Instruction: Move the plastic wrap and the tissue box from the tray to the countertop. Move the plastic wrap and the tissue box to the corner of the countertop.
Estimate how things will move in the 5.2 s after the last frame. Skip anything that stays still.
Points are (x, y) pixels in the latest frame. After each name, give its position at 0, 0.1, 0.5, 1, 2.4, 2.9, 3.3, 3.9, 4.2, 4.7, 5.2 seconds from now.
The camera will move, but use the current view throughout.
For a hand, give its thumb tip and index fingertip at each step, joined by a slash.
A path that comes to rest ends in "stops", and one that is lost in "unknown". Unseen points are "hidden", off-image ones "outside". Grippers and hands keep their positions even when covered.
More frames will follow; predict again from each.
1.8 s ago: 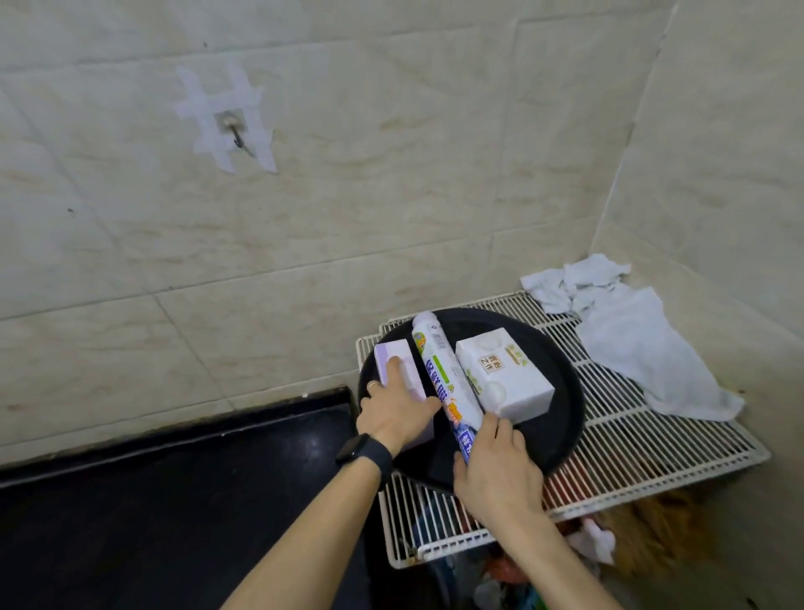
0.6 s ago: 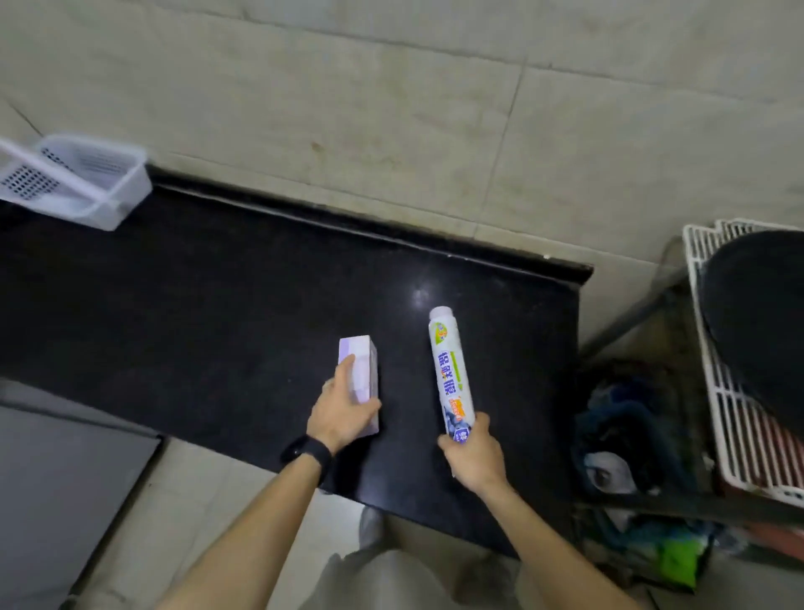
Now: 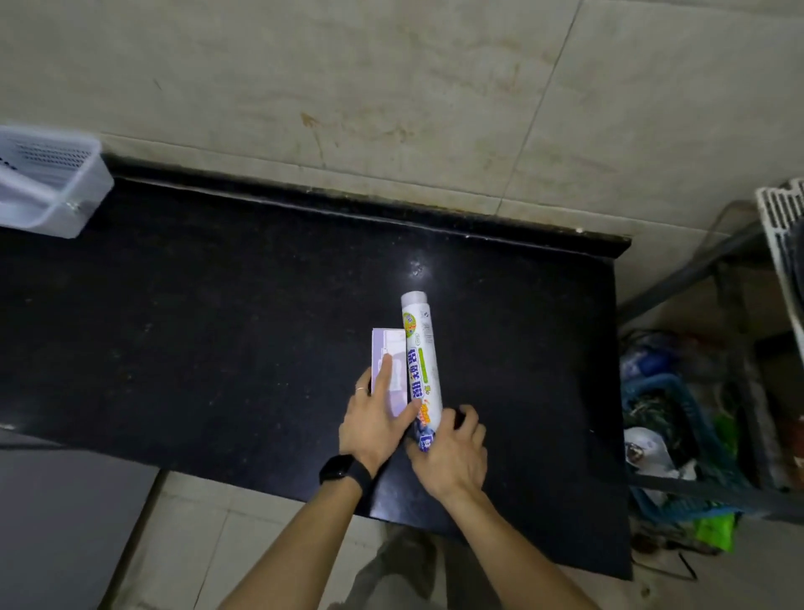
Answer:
purple and white carton: (389, 371) (389, 371) (388, 375) (390, 370) (390, 370) (390, 370) (390, 370) (316, 397) (270, 456) outside outside
printed plastic wrap sleeve: (422, 375) (421, 376) (422, 385) (426, 397) (426, 397) (426, 397) (426, 397) (423, 386) (426, 384) (201, 423) outside
thick plastic wrap roll: (421, 367) (420, 368) (421, 376) (424, 381) (424, 381) (424, 381) (424, 381) (422, 375) (424, 373) (189, 412) outside
white rectangular tissue pack: outside outside outside outside (709, 355) (505, 393) (499, 397) stops
left hand: (421, 400)/(384, 353) (421, 402)/(384, 353) (401, 399)/(388, 355) (654, 351)/(652, 284) (549, 357)/(517, 317) (415, 409)/(393, 367) (414, 409)/(396, 367) (336, 444)/(307, 392) (298, 491)/(261, 446) (59, 561)/outside outside
right hand: (409, 440)/(444, 417) (406, 439)/(441, 418) (414, 450)/(452, 400) (756, 426)/outside (689, 413)/(776, 342) (488, 430)/(526, 381) (480, 438)/(522, 388) (394, 426)/(442, 399) (408, 436)/(443, 409) (241, 486)/(243, 428) outside

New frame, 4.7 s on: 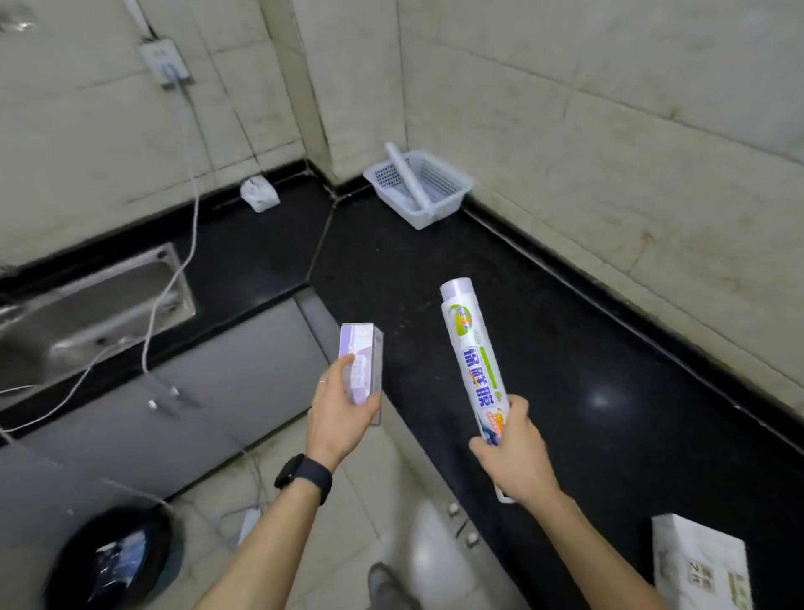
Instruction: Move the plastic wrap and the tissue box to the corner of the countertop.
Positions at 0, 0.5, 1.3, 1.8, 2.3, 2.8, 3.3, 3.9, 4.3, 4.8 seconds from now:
purple and white carton: (361, 367) (230, 241) (272, 177) (317, 206) (326, 204) (324, 210) stops
printed plastic wrap sleeve: (477, 384) (345, 256) (333, 187) (345, 217) (349, 216) stops
thick plastic wrap roll: (475, 372) (344, 247) (333, 183) (345, 214) (349, 214) stops
left hand: (376, 396)/(354, 355) (236, 269)/(215, 228) (274, 193)/(265, 169) (317, 214)/(313, 202) (327, 212)/(322, 199) (357, 213)/(367, 198) (533, 378)/(567, 366) (626, 546)/(654, 513) (629, 543)/(639, 505) (615, 538)/(622, 492)
right hand: (474, 442)/(498, 407) (339, 305)/(358, 270) (326, 216)/(342, 194) (339, 237)/(353, 229) (339, 232)/(363, 226) (371, 212)/(382, 211) (544, 416)/(572, 419) outside (662, 564)/(734, 564) (670, 587)/(730, 557)

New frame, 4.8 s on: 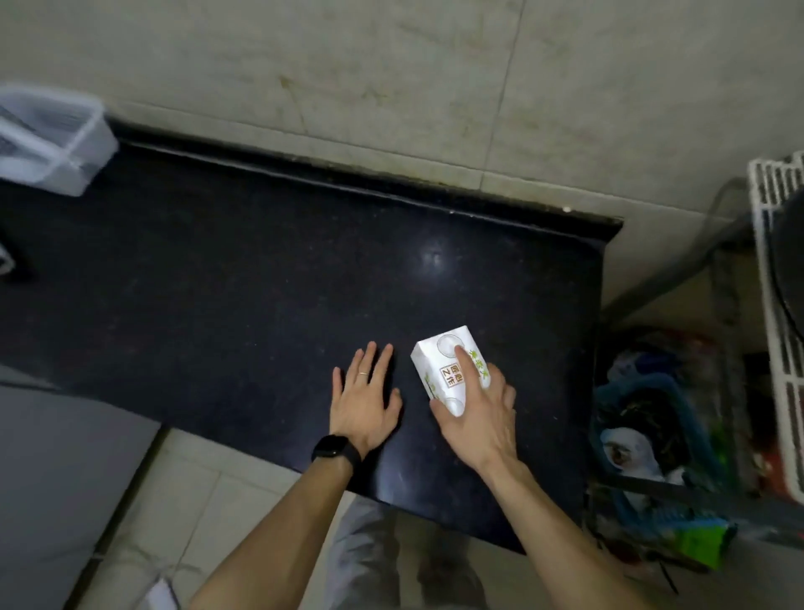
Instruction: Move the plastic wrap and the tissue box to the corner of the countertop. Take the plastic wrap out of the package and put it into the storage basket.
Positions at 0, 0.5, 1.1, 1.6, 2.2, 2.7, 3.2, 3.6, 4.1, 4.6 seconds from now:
white rectangular tissue pack: (450, 370) (125, 430) outside outside outside outside outside outside stops
left hand: (394, 388)/(386, 346) (16, 527)/outside outside outside outside outside outside outside outside outside
right hand: (434, 401)/(461, 346) (110, 482)/(69, 394) outside outside outside outside outside outside outside outside

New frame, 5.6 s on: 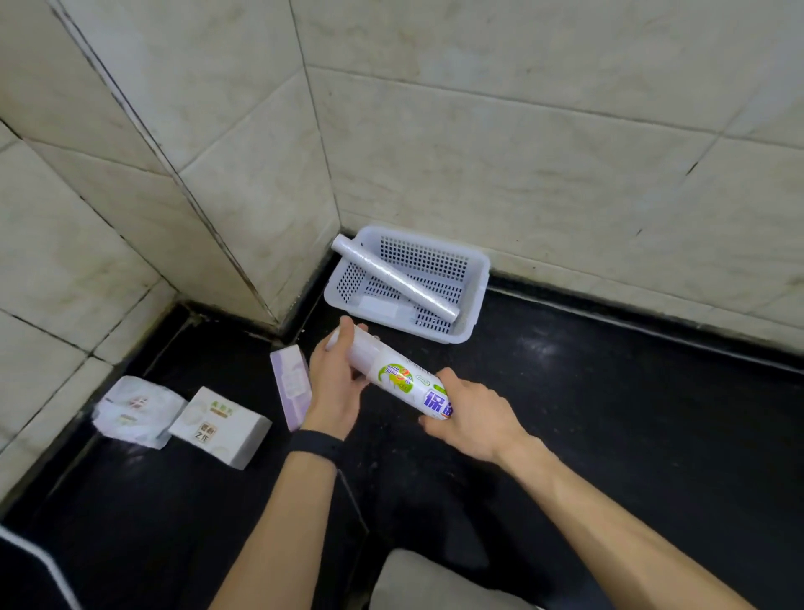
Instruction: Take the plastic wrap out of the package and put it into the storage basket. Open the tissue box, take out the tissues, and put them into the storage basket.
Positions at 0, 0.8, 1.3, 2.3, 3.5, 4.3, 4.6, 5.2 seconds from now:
purple and white carton: (291, 386) (291, 386) (291, 386) (291, 386) (291, 386) (323, 394) (387, 421) (419, 423)
printed plastic wrap sleeve: (421, 392) (546, 449) (576, 415) stops
thick plastic wrap roll: (396, 376) (387, 363) (430, 375) (372, 276) (393, 255) (406, 265) stops
left hand: (352, 322)/(361, 326) (310, 311)/(317, 324) (385, 297)/(377, 305) (335, 273)/(314, 263) (342, 286)/(319, 273) (340, 410)/(292, 374) (380, 451)/(373, 400) (410, 442)/(429, 408)
right hand: (423, 420)/(440, 393) (523, 466)/(539, 417) (485, 403)/(490, 364) (391, 297)/(396, 274) (415, 285)/(419, 252) (428, 437)/(425, 400) (437, 444)/(431, 409) (457, 408)/(454, 405)

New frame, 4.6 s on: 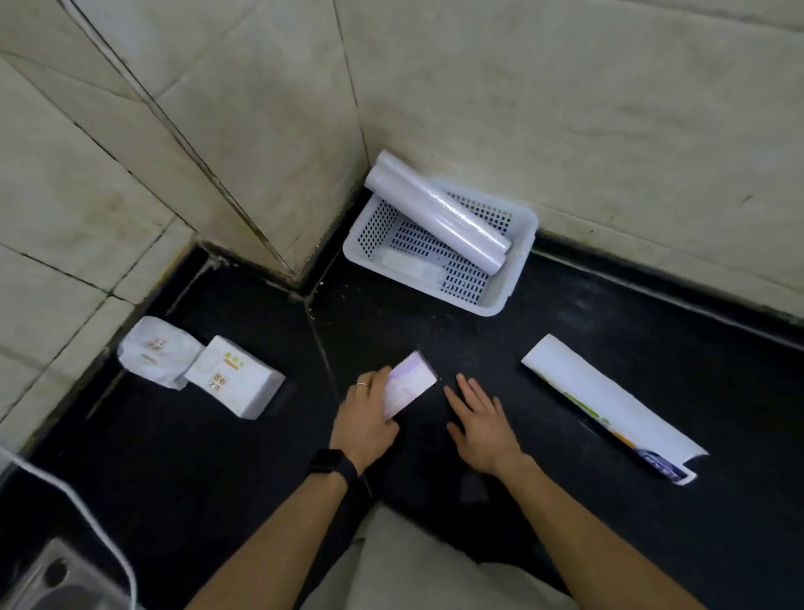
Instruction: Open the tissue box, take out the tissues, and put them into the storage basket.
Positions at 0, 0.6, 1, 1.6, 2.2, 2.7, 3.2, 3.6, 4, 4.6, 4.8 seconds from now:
purple and white carton: (402, 387) (438, 399) (459, 409) (453, 406) (486, 406) (482, 395) (484, 380) (478, 381) (489, 377) (469, 352) (469, 350)
clear plastic bundle with blue stripe: hidden hidden hidden hidden hidden hidden (502, 380) (502, 382) (506, 378) (511, 362) (507, 360)
left hand: (389, 423)/(386, 369) (419, 422)/(444, 389) (475, 431)/(477, 378) (477, 425)/(477, 383) (499, 435)/(498, 389) (494, 420)/(492, 374) (485, 410)/(490, 380) (483, 411)/(500, 374) (491, 401)/(501, 341) (484, 392)/(503, 340) (483, 389)/(500, 334)
right hand: (450, 421)/(449, 383) (474, 398)/(472, 389) (470, 434)/(482, 386) (490, 423)/(500, 405) (515, 417)/(504, 404) (520, 392)/(520, 399) (529, 390)/(538, 369) (520, 393)/(541, 368) (518, 405)/(527, 371) (506, 365)/(521, 365) (505, 362)/(503, 363)

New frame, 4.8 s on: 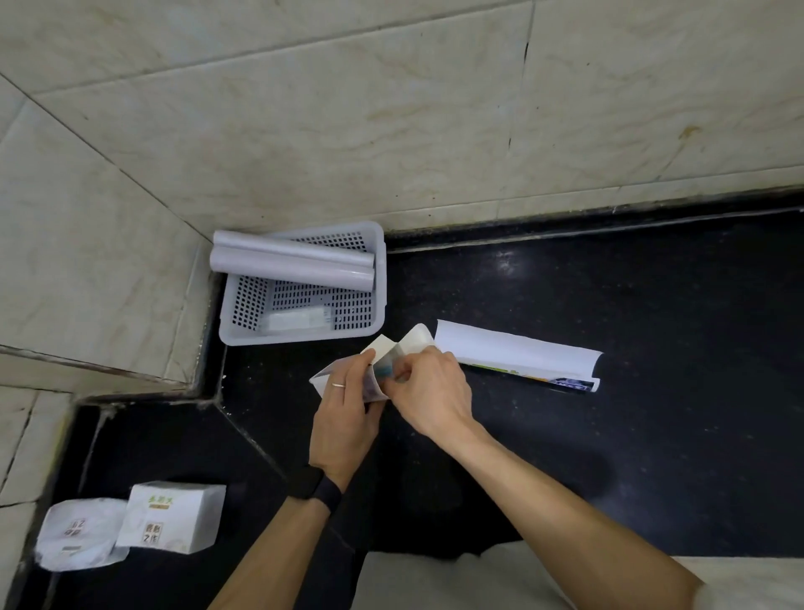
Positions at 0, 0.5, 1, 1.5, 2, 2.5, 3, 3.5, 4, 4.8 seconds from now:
purple and white carton: (358, 377) (355, 371) (341, 369) (341, 386) (325, 438) stops
clear plastic bundle with blue stripe: (389, 370) (398, 362) (401, 362) (406, 382) (430, 386) (386, 383) (354, 376) (303, 321) (323, 316) (326, 314)
left hand: (387, 404)/(370, 351) (385, 394)/(373, 342) (363, 390)/(375, 344) (353, 413)/(373, 362) (360, 448)/(349, 383) (360, 360)/(362, 360) (334, 364)/(336, 355) (289, 306)/(288, 293) (270, 320)/(245, 297) (263, 318)/(234, 294)
right hand: (387, 374)/(390, 373) (415, 366)/(424, 366) (385, 373)/(395, 361) (407, 380)/(408, 375) (461, 380)/(462, 385) (403, 372)/(406, 349) (374, 360)/(369, 355) (325, 313)/(325, 315) (341, 305)/(346, 308) (314, 277)/(322, 259)

